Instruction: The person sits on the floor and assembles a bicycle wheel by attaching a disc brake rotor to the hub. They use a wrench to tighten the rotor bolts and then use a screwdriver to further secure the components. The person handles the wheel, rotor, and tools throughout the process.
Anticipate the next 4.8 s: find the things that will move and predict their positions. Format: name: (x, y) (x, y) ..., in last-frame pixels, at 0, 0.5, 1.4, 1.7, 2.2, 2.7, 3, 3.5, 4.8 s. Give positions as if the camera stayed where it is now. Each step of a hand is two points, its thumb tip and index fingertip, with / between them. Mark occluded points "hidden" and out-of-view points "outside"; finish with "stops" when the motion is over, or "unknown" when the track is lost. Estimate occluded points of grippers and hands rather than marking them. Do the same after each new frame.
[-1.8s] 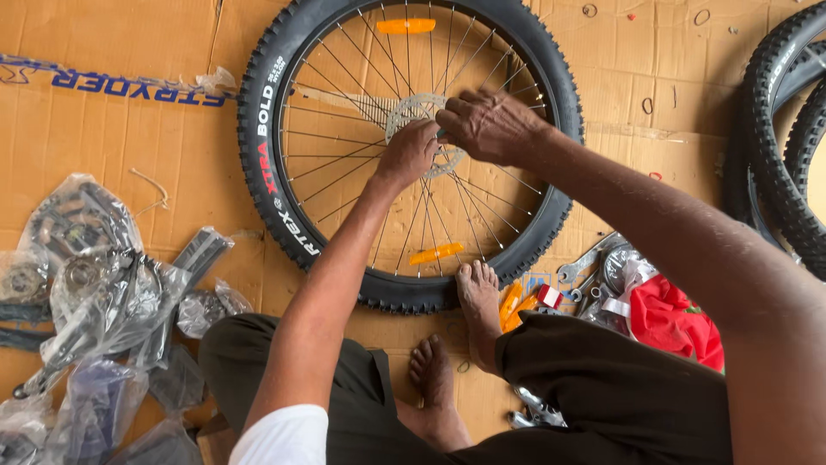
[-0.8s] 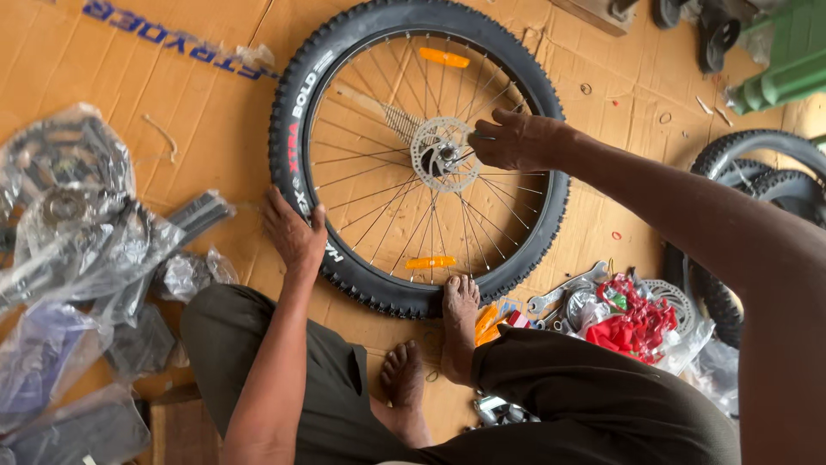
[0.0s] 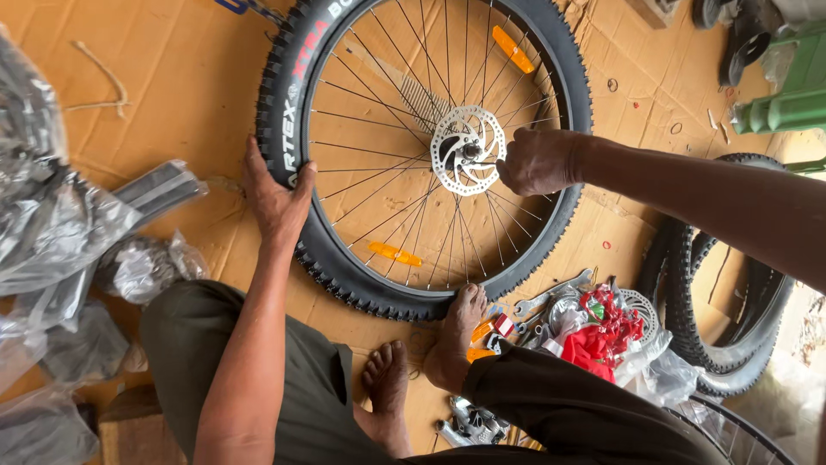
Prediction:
bicycle wheel with black tire and disc rotor: (429, 145) (415, 131) (478, 150) stops
teal-handled screwdriver: (496, 163) (489, 157) (488, 129) (480, 107) (487, 107) (493, 102) (488, 116) (480, 128) (492, 137)
left hand: (310, 166)/(248, 136) (307, 167)/(244, 141) (440, 149)/(451, 123) (451, 136)/(473, 116) (452, 126)/(471, 111) (450, 129)/(473, 109) (459, 128)/(473, 116) (464, 129)/(467, 122) (468, 134)/(476, 122)
right hand: (520, 173)/(519, 158) (507, 165)/(511, 160) (490, 133)/(498, 117) (486, 113)/(488, 110) (493, 118)/(494, 110) (496, 114)/(501, 106) (502, 119)/(494, 112) (498, 124)/(495, 94) (485, 148)/(495, 107)

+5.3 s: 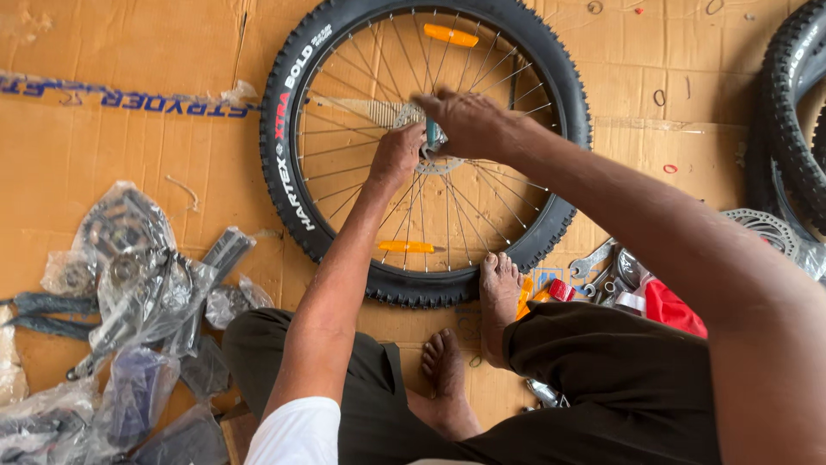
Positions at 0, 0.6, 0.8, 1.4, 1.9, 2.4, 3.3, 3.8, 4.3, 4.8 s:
bicycle wheel with black tire and disc rotor: (425, 143) (425, 143) (425, 143) (425, 143) (425, 143) (425, 143) (434, 202) (410, 179) (396, 166) (399, 151)
teal-handled screwdriver: (432, 132) (435, 115) (425, 124) (433, 111) (431, 126) (434, 146) (462, 172) (464, 164) (456, 156) (479, 114)
left hand: (427, 136)/(430, 132) (429, 135)/(433, 129) (430, 135)/(431, 130) (429, 137)/(429, 136) (428, 132)/(434, 130) (404, 179)/(393, 155) (352, 251)/(315, 251) (337, 239)/(304, 236) (331, 233)/(298, 231) (329, 228)/(293, 229)
right hand: (431, 152)/(421, 101) (435, 139)/(428, 94) (431, 128)/(429, 100) (430, 119)/(425, 93) (430, 132)/(451, 112) (432, 146)/(448, 139) (495, 173)/(486, 168) (476, 171)/(468, 165) (460, 159)/(471, 153) (469, 94)/(481, 103)

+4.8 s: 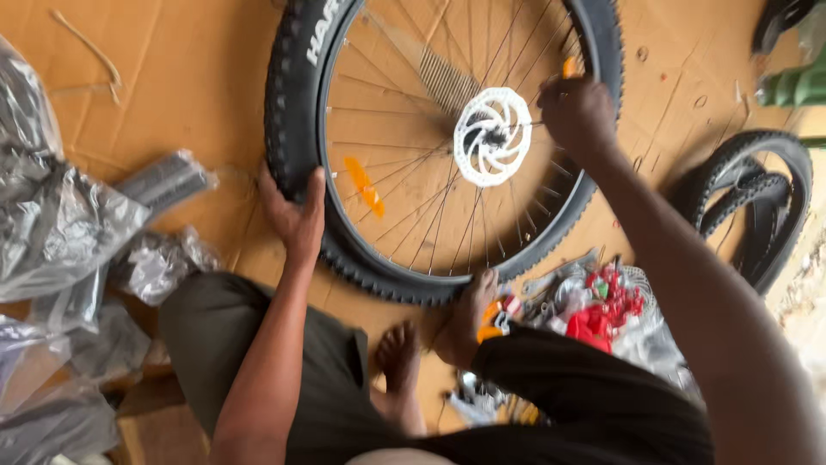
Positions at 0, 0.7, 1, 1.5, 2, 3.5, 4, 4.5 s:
bicycle wheel with black tire and disc rotor: (445, 129) (466, 156) (473, 140) (516, 182) (561, 110) hidden hidden hidden
teal-handled screwdriver: (537, 123) (569, 314) (551, 299) hidden hidden hidden hidden hidden
left hand: (320, 180)/(270, 163) (318, 202)/(265, 191) (318, 177)/(258, 163) (423, 307)/(442, 226) (469, 288)/(470, 242) unknown
right hand: (538, 98)/(542, 112) (553, 288)/(564, 291) (577, 274)/(559, 264) (606, 259)/(580, 242) (716, 223)/(744, 182) (496, 155)/(532, 54) (488, 87)/(528, 25) (485, 217)/(509, 177)

